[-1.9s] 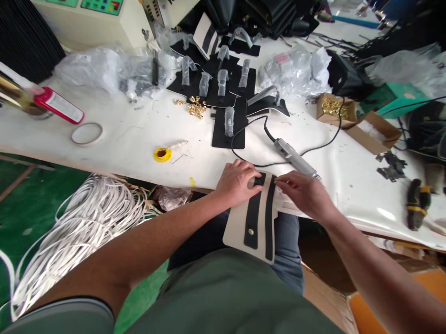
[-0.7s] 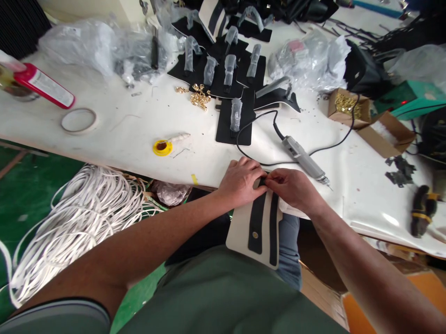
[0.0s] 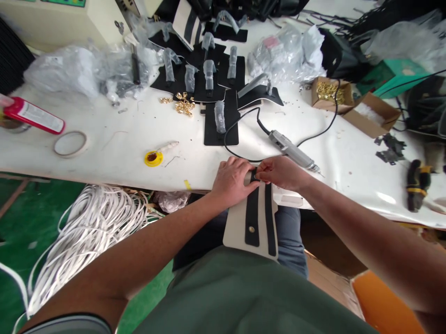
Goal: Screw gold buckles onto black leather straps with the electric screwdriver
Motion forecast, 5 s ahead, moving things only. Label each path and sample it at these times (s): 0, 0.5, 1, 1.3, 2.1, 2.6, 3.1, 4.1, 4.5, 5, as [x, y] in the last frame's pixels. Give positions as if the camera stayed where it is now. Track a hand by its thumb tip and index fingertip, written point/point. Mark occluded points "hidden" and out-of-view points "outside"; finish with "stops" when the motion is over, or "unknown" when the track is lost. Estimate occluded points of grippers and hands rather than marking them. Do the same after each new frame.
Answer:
grey electric screwdriver: [293, 151] [290, 147] [306, 132] [317, 132] [304, 140] [300, 141] [298, 144] [278, 126] [300, 144] [310, 153]
right hand: [257, 177]/[259, 179] [281, 161]/[280, 156] [305, 140]/[296, 143] [279, 141]/[282, 152] [261, 151]/[268, 161] [258, 155]/[265, 167] [257, 158]/[263, 168] [259, 140]/[257, 137] [305, 151]/[305, 143] [267, 220]/[267, 209]

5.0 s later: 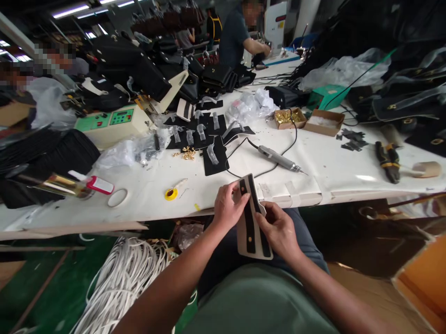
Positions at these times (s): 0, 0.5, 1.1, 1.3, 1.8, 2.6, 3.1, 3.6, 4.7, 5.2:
black leather flap with wrapped handle and beige striped back: [252, 220] [231, 209] [245, 218] [246, 217] [245, 216] [251, 201] [236, 189] [235, 193] [248, 196] [319, 190]
left hand: [245, 195]/[239, 184] [222, 199]/[230, 197] [238, 202]/[246, 203] [237, 202]/[246, 200] [237, 203]/[245, 202] [235, 193]/[241, 192] [237, 198]/[240, 195] [234, 200]/[237, 202] [244, 197]/[247, 202] [250, 187]/[250, 198]
right hand: [257, 215]/[257, 208] [242, 225]/[236, 217] [248, 201]/[242, 193] [247, 200]/[245, 197] [246, 198]/[247, 199] [259, 181]/[267, 193] [253, 210]/[254, 203] [248, 217]/[244, 214] [269, 215]/[269, 200] [339, 178]/[328, 190]

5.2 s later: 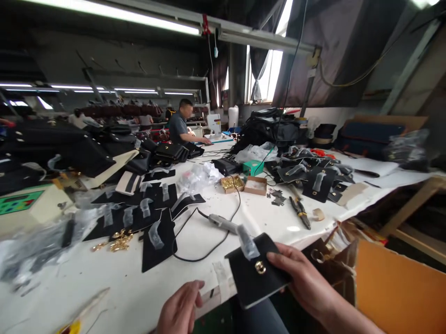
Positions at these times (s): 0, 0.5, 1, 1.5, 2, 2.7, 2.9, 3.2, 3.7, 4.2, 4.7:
black leather flap with wrapped handle: [187, 200] [187, 200] [183, 210] [201, 199] [196, 214] [196, 214] [196, 214] [196, 214] [196, 214] [196, 214] hidden
small gold buckle: hidden hidden hidden hidden hidden [105, 271] [65, 295] [56, 305] outside outside outside
left hand: [198, 282]/[202, 298] [193, 280]/[195, 297] [192, 290]/[200, 294] [194, 294]/[203, 292] [194, 305]/[202, 297] outside [52, 315]/[52, 305] [59, 307]/[62, 296] outside outside outside

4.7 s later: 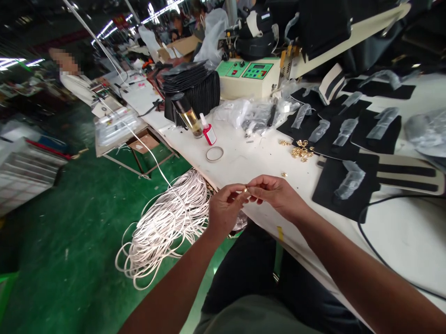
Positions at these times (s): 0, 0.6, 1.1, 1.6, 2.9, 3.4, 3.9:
small gold buckle: [246, 190] [254, 197] [258, 203] stops
left hand: [249, 192]/[245, 189] [257, 199]/[254, 196] [261, 203]/[258, 201] [262, 206]/[259, 204] [261, 202]/[257, 199] stops
right hand: [251, 188]/[250, 189] [274, 187]/[271, 184] [269, 189]/[270, 187] [266, 186]/[269, 184] [271, 185]/[274, 190] [268, 187]/[270, 191] [265, 190]/[268, 191]

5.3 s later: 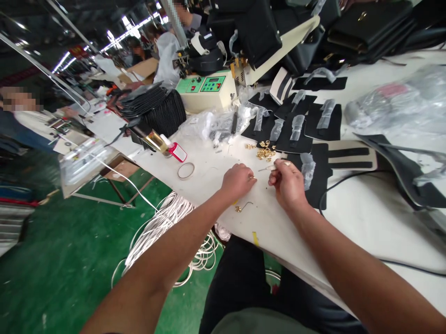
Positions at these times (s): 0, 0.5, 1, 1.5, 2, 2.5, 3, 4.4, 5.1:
white-handled metal pick: [275, 165] [260, 178] [254, 187] [253, 187] [251, 190] [255, 185] [269, 172] [271, 170] [245, 194]
small gold buckle: hidden [238, 193] [236, 198] [237, 198] [236, 198] [241, 205] [245, 216] stops
small gold buckle: hidden hidden hidden hidden hidden hidden hidden [239, 197] [230, 227]
left hand: [253, 179]/[253, 180] [240, 198]/[241, 190] [238, 203]/[239, 194] [239, 203]/[240, 195] [237, 204]/[239, 197] [240, 208]/[242, 207] [244, 215]/[244, 208] [242, 190]/[239, 188] [231, 230]/[232, 222]
right hand: [276, 160]/[279, 169] [257, 175]/[259, 179] [248, 184]/[252, 188] [248, 184]/[252, 189] [243, 190]/[249, 194] [250, 181]/[254, 185] [266, 166]/[269, 177] [270, 164]/[272, 171] [236, 196]/[240, 194]

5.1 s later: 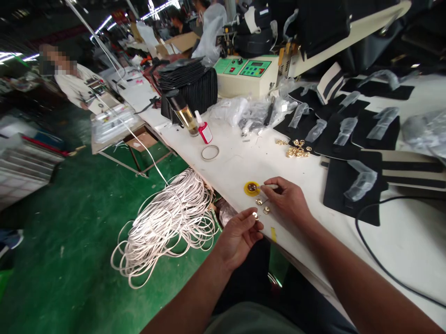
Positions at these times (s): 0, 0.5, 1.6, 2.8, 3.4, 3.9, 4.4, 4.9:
white-handled metal pick: [272, 187] [271, 191] [276, 182] [274, 193] [274, 190] [281, 187] [304, 173] [324, 165]
small gold buckle: [255, 215] [259, 219] [246, 207] [259, 203] [258, 205] [258, 202] [262, 204] [264, 205]
left hand: [257, 217]/[256, 211] [261, 221]/[259, 215] [255, 209]/[248, 208] [264, 208]/[257, 209] [261, 209]/[259, 206] [261, 206]/[257, 207] [265, 208]/[264, 206] [281, 166]/[282, 164]
right hand: [263, 187]/[265, 187] [264, 190]/[266, 189] [274, 181]/[270, 184] [264, 194]/[267, 196] [267, 189]/[269, 196] [278, 183]/[276, 191] [302, 168]/[300, 173] [329, 160]/[328, 168]

